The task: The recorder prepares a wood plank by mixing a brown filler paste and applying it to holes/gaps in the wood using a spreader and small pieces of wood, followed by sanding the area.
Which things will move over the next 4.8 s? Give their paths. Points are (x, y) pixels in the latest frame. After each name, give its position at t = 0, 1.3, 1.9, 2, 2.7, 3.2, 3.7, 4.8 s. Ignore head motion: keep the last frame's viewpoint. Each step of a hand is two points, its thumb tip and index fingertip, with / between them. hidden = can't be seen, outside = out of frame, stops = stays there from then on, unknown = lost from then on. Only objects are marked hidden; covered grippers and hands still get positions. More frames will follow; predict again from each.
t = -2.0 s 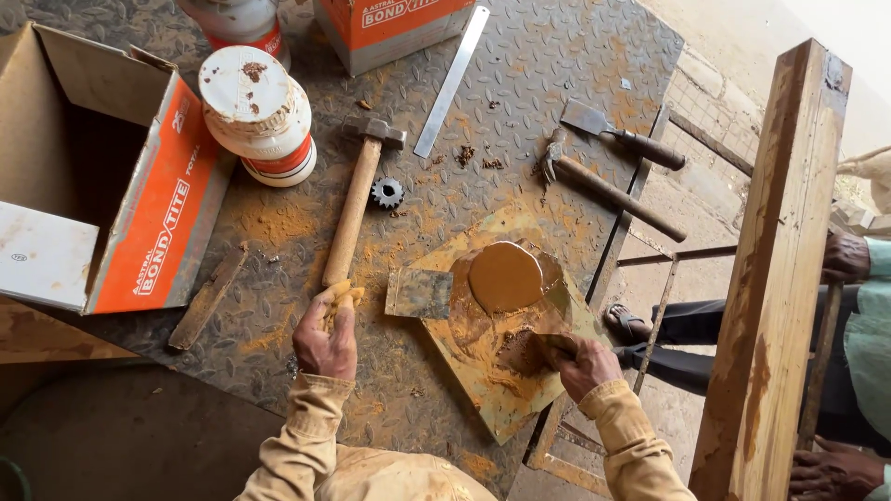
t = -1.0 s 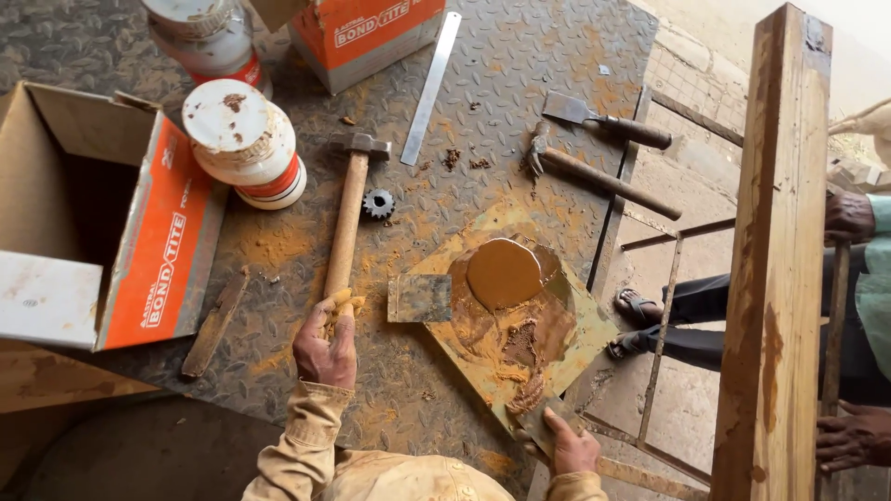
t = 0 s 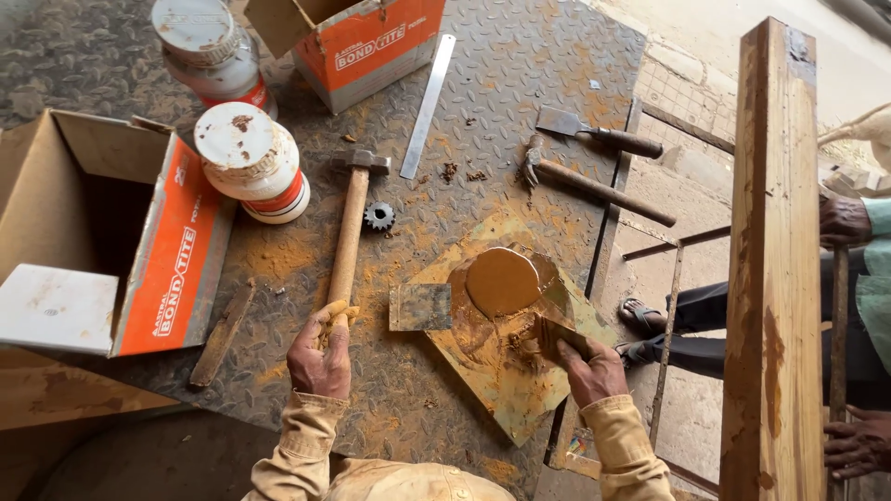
flat metal putty spreader: (560, 340) (539, 326) (506, 359) (505, 363) (523, 359) (509, 353) (519, 351) (538, 366)
left hand: (342, 320)/(343, 304) (316, 341)/(314, 325) (329, 336)/(328, 320) (326, 339)/(324, 323) (308, 353)/(307, 337) (322, 347)/(321, 329) (325, 342)/(323, 325) (306, 339)/(309, 324)
right hand: (559, 341)/(558, 339) (548, 330)/(534, 322) (516, 360)/(504, 360) (512, 363)/(501, 364) (535, 372)/(526, 353) (530, 361)/(516, 353) (531, 370)/(520, 346) (540, 370)/(530, 366)

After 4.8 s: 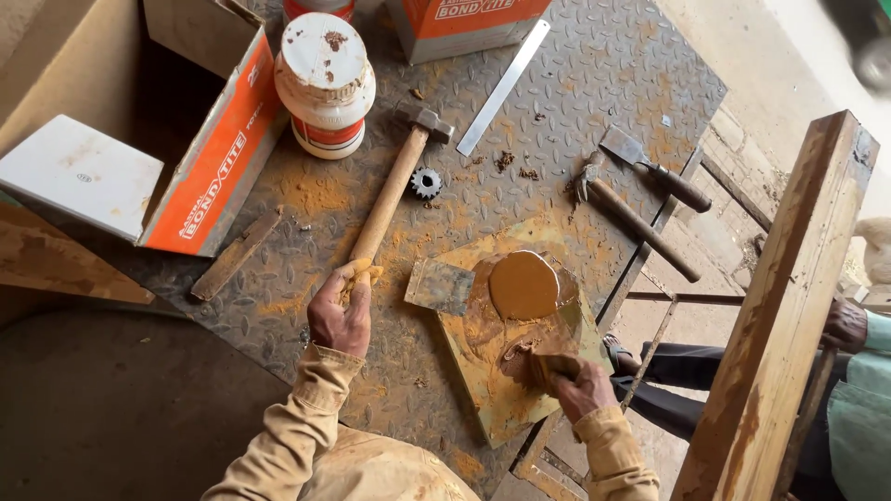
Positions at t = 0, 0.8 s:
flat metal putty spreader: (555, 367) (562, 336)
left hand: (364, 277)/(367, 263) (330, 289)/(332, 273)
right hand: (557, 372)/(547, 366) (571, 339)/(558, 329)

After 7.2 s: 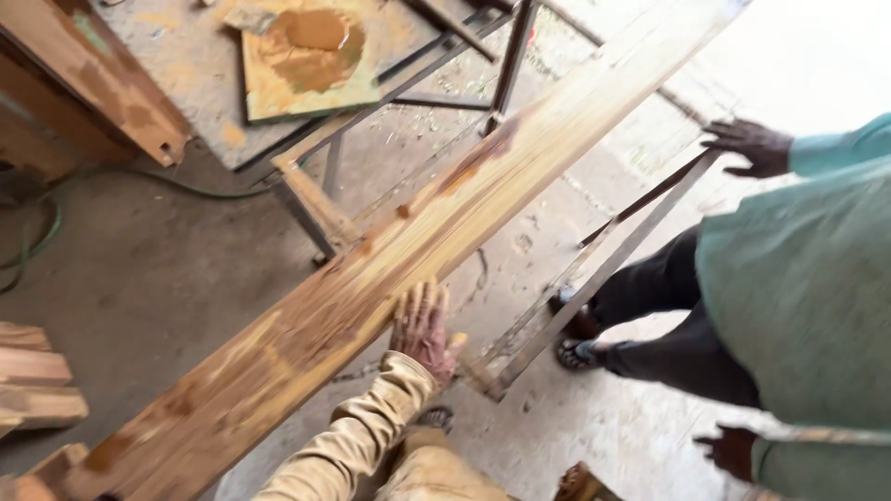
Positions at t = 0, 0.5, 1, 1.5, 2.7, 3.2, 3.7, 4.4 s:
flat metal putty spreader: hidden hidden (653, 353) (728, 249) (785, 91) (758, 53) (743, 81) (740, 73)
left hand: (459, 338)/(438, 284) (472, 291)/(438, 250) (497, 303)/(455, 259) (534, 313)/(482, 300) (621, 116)/(587, 114) (636, 127)/(610, 133) (646, 126)/(619, 135) (651, 124)/(626, 140)

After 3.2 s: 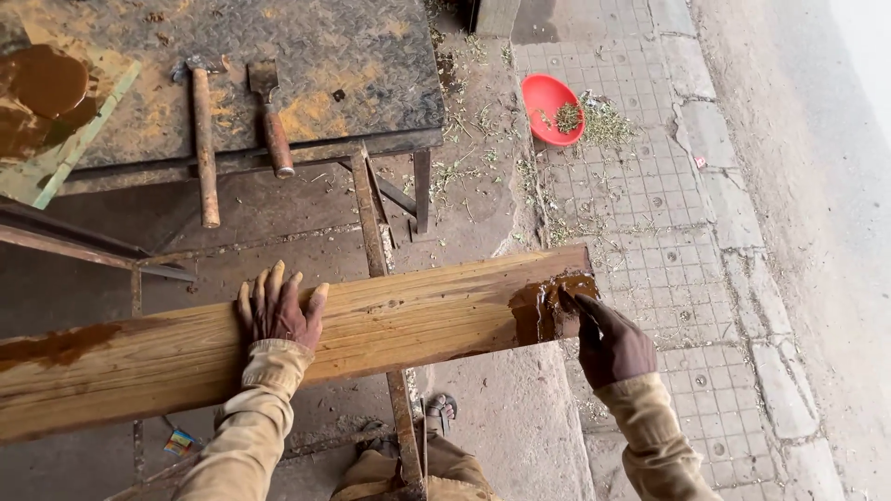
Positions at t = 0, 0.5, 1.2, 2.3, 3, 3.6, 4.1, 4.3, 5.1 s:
flat metal putty spreader: (574, 305) (535, 328) (545, 312) (578, 323) (585, 316) (548, 305) (526, 334) (533, 353) (642, 295)
left hand: (323, 290)/(297, 274) (327, 298)/(298, 284) (331, 301)/(304, 297) (331, 302)/(305, 300) (332, 306)/(305, 308) (332, 307)/(303, 307) (331, 307)/(305, 307) stops
right hand: (580, 313)/(570, 293) (537, 351)/(535, 323) (563, 318)/(547, 306) (583, 339)/(559, 327) (600, 327)/(582, 319) (561, 303)/(549, 301) (535, 334)/(522, 326) (536, 356)/(518, 345) (650, 312)/(658, 295)

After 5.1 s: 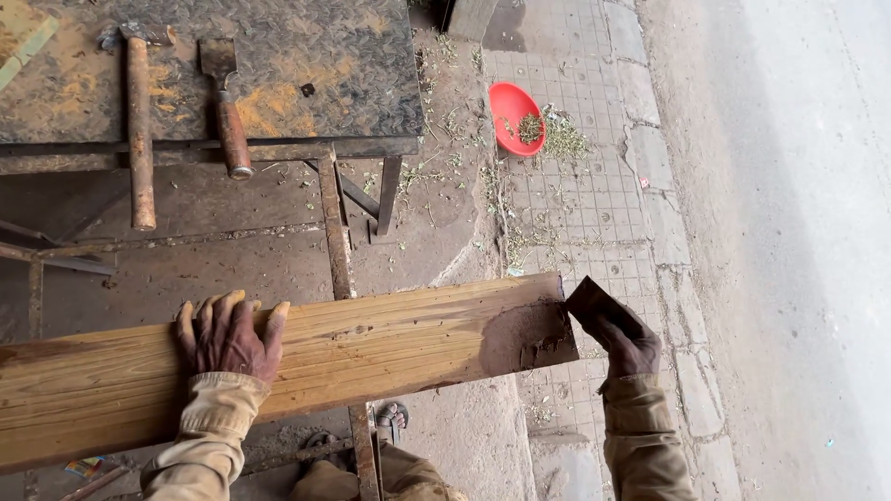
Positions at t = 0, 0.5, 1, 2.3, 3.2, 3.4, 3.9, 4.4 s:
flat metal putty spreader: (596, 306) (602, 307) (578, 317) (549, 338) (513, 378) (552, 341) (537, 325) (555, 319)
right hand: (602, 323)/(610, 307) (612, 327)/(618, 307) (582, 332)/(585, 312) (563, 341)/(548, 330) (533, 380)/(519, 370) (549, 351)/(536, 343) (547, 347)/(534, 329) (564, 332)/(552, 320)

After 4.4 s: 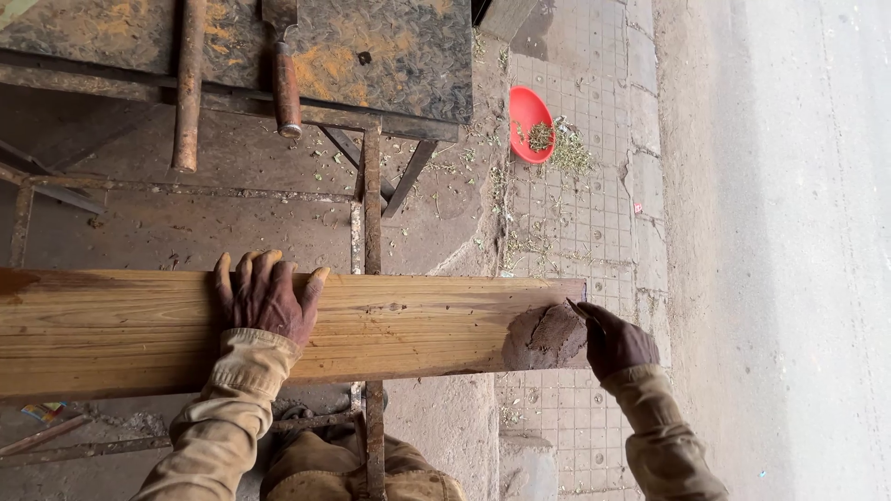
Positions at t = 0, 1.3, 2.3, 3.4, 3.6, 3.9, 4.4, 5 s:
flat metal putty spreader: (578, 310) (581, 306) (575, 317) (491, 322) (567, 319) (576, 334) (545, 340) (509, 343)
right hand: (587, 324)/(574, 311) (591, 325)/(575, 302) (578, 311)/(579, 311) (511, 319)/(500, 322) (557, 317)/(553, 313) (579, 329)/(572, 328) (554, 339)/(549, 336) (516, 346)/(506, 341)

